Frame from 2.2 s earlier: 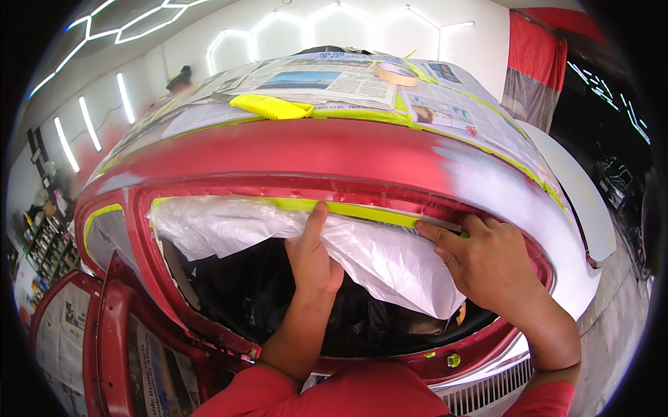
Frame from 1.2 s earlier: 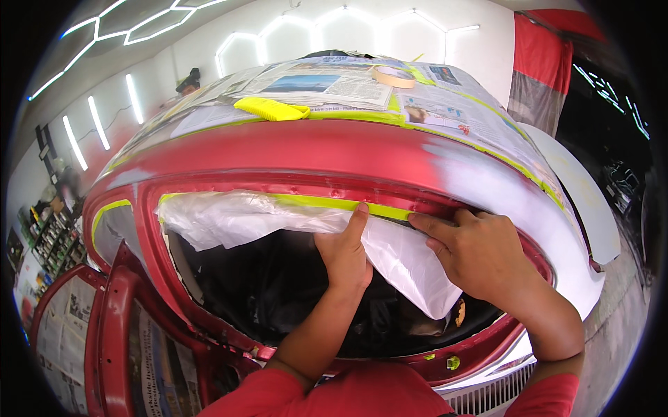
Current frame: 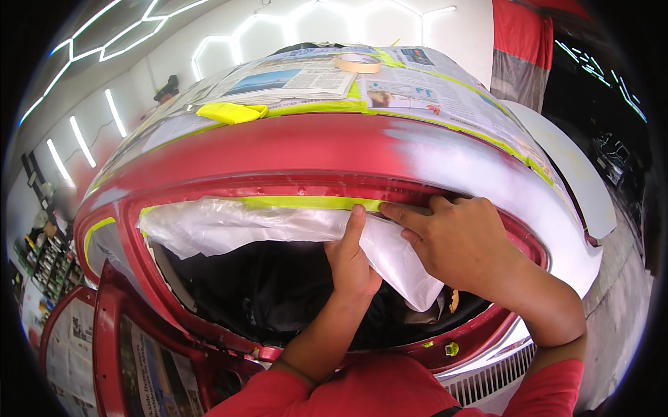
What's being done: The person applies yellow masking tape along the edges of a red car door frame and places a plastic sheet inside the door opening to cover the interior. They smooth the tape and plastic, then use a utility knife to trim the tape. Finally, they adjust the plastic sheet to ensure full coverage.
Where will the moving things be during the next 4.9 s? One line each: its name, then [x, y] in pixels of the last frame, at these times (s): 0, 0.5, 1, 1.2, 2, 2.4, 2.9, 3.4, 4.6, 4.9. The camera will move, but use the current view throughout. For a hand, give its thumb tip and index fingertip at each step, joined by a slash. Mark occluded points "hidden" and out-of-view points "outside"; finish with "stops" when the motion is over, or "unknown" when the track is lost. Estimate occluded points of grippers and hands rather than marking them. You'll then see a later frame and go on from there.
roll of masking film with yellow tape edge: [428, 284] [426, 284] [432, 262] [432, 262] [467, 283] [472, 288] [473, 291] [470, 289] [466, 285] [477, 271]
white plastic sheet with yellow tape edge: [282, 222] [278, 222] [289, 222] [294, 221] [308, 222] [323, 221] [327, 221] [329, 221] [342, 237] [333, 238]
left hand: [356, 208]/[352, 190] [367, 203]/[351, 186] [372, 202]/[355, 185] [370, 201]/[353, 183] [371, 203]/[353, 185] [374, 204]/[354, 183] [384, 204]/[353, 180] [405, 207]/[380, 184] [403, 261]/[395, 239] [407, 255]/[401, 231]
right hand: [414, 233]/[397, 208] [412, 233]/[396, 206] [419, 261]/[444, 233] [422, 270]/[451, 247] [463, 271]/[451, 249] [464, 250]/[454, 228] [463, 244]/[454, 224] [461, 244]/[454, 223] [454, 260]/[454, 218] [463, 263]/[488, 231]

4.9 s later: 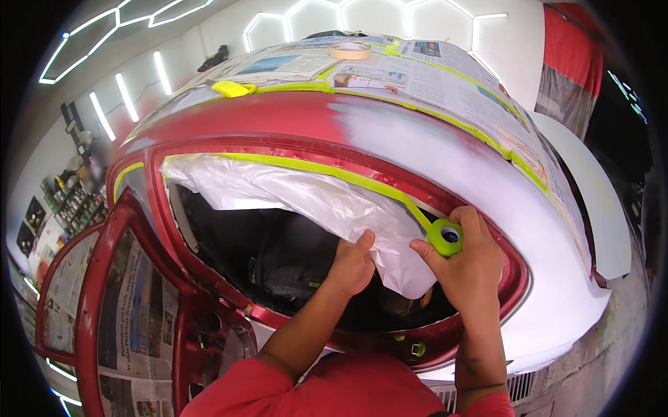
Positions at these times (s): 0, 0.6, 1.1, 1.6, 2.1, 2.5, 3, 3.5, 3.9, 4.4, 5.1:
roll of masking film with yellow tape edge: [431, 259] [426, 271] [458, 296] [469, 309] [482, 314] [481, 312] [477, 307] [473, 307] stops
white plastic sheet with yellow tape edge: [297, 194] [326, 187] [336, 193] [351, 204] [378, 216] [370, 212] [348, 208] [351, 207] [352, 206] [351, 195] [352, 198]
left hand: [369, 227]/[374, 206] [398, 199]/[398, 187] [390, 197]/[390, 184] [340, 216]/[390, 200] [438, 226]/[425, 213] [432, 225]/[420, 217] [415, 227]/[415, 218] [377, 227]/[394, 215] [337, 220]/[374, 200] [392, 193]/[377, 170] [406, 202]/[389, 183]
right hand: [417, 247]/[452, 219] [413, 286]/[444, 277] [449, 301]/[479, 296] [460, 307]/[463, 282] [476, 287]/[477, 265] [478, 294]/[470, 275] [483, 276]/[475, 256] [486, 269]/[480, 250] [486, 266]/[480, 248] stops

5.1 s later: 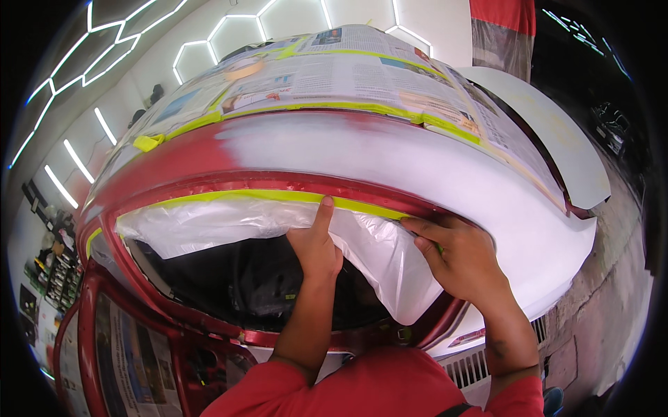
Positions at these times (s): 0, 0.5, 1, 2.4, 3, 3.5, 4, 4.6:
roll of masking film with yellow tape edge: [423, 290] [422, 292] [418, 291] [411, 289] [409, 285] [419, 280] [457, 287] [476, 296]
white plastic sheet with yellow tape edge: [271, 215] [278, 214] [276, 217] [282, 218] [281, 214] [312, 216] [347, 221] [337, 224]
left hand: [328, 200]/[308, 186] [353, 208]/[326, 184] [369, 211]/[342, 187] [377, 214]/[371, 203] [352, 209]/[355, 193] [397, 292]/[395, 254] [388, 260]/[398, 239] [382, 224]/[380, 206]
right hand: [422, 240]/[412, 223] [421, 242]/[410, 225] [420, 241]/[411, 224] [415, 242]/[405, 223] [411, 252]/[406, 225] [419, 266]/[437, 255] [451, 272]/[473, 275] [474, 270]/[462, 254]

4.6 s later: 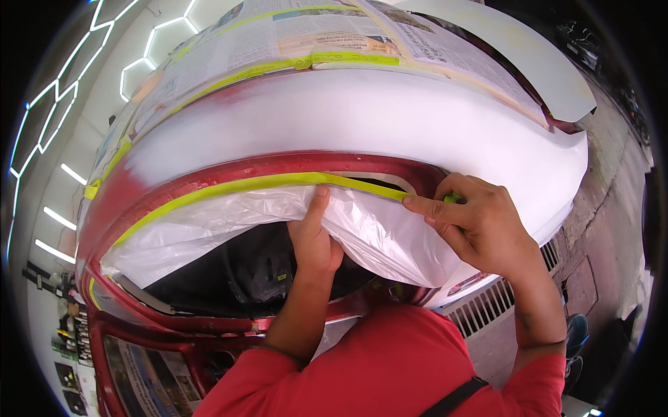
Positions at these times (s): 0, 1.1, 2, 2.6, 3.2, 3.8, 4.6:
roll of masking film with yellow tape edge: [444, 250] [427, 270] [412, 267] [410, 262] [411, 247] [421, 275] [402, 280]
white plastic sheet with yellow tape edge: [261, 205] [260, 200] [253, 200] [250, 203] [244, 202] [247, 200] [247, 194]
left hand: [316, 188]/[315, 168] [362, 177]/[338, 157] [375, 178]/[344, 155] [352, 182]/[338, 163] [375, 179]/[373, 176] [386, 184]/[372, 169] [387, 186]/[375, 172]
right hand: [435, 218]/[414, 202] [424, 209]/[408, 187] [415, 207]/[404, 187] [414, 214]/[403, 186] [404, 261]/[425, 243] [436, 235]/[424, 210] [424, 230]/[415, 208]

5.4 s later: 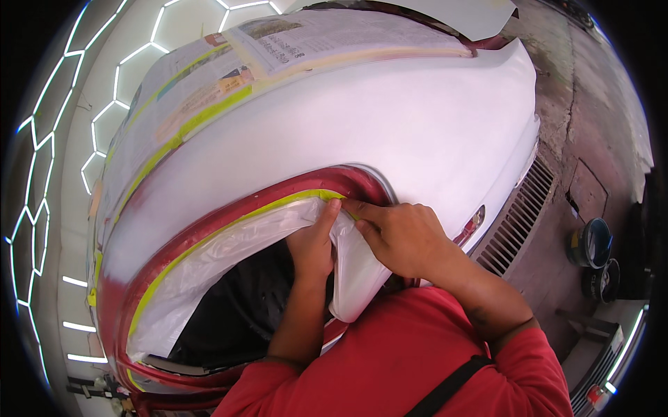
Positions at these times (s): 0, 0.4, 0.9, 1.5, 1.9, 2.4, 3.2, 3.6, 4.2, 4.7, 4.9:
roll of masking film with yellow tape edge: [359, 279] [351, 277] [342, 272] [342, 267] [364, 242] [352, 236] [327, 247] [315, 245] [324, 263] [315, 256] [323, 249]
yellow utility knife: [92, 297] [92, 297] [92, 297] [92, 297] [92, 297] [91, 297] [384, 216] [391, 217] [399, 231] [374, 222] [373, 219]
white plastic sheet with yellow tape edge: [224, 248] [221, 248] [216, 246] [240, 234] [214, 243] stops
left hand: [331, 200]/[319, 189] [334, 198]/[328, 191] [339, 193]/[334, 188] [302, 306]/[333, 257] [370, 260]/[369, 230] [351, 246]/[359, 222] [301, 247]/[331, 218] [300, 239]/[311, 219] [314, 259]/[322, 237] [316, 261]/[306, 236] [309, 253]/[305, 224]
right hand: [364, 223]/[353, 203] [363, 231]/[353, 206] [357, 232]/[351, 204] [372, 219]/[364, 195] [377, 197]/[385, 159] [89, 294]/[87, 276] [393, 234]/[398, 181] [404, 233]/[400, 218] [416, 241]/[408, 223] [393, 231]/[383, 216] [391, 223]/[379, 211]

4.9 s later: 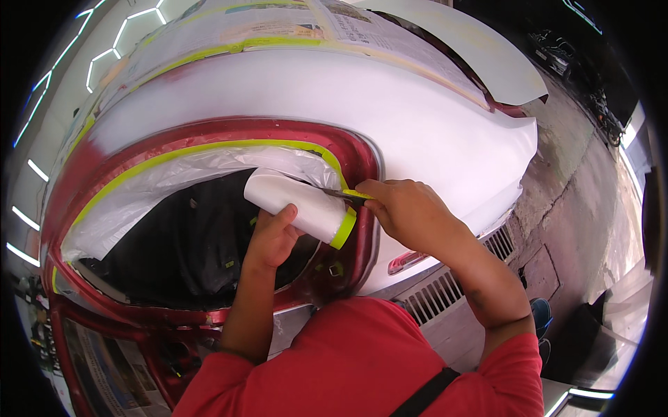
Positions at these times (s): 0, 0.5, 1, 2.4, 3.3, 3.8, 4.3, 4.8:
roll of masking film with yellow tape edge: [300, 206] [293, 200] [291, 187] [296, 195] [295, 194] [289, 198] [285, 231] [286, 249]
yellow utility knife: [357, 195] [348, 191] [355, 205] [332, 191] [326, 183] [353, 193] [387, 210] [315, 216]
left hand: [288, 202]/[292, 180] [276, 188]/[289, 172] [276, 170]/[285, 163] [287, 182]/[300, 174] [282, 175]/[296, 160] [266, 174]/[288, 160] [265, 242]/[284, 190] [266, 259]/[279, 199]
right hand: [372, 203]/[365, 191] [364, 203]/[357, 189] [369, 220]/[357, 199] [346, 208]/[335, 196] [351, 185]/[340, 179] [383, 207]/[371, 203] [407, 228]/[397, 200] [341, 230]/[323, 210]

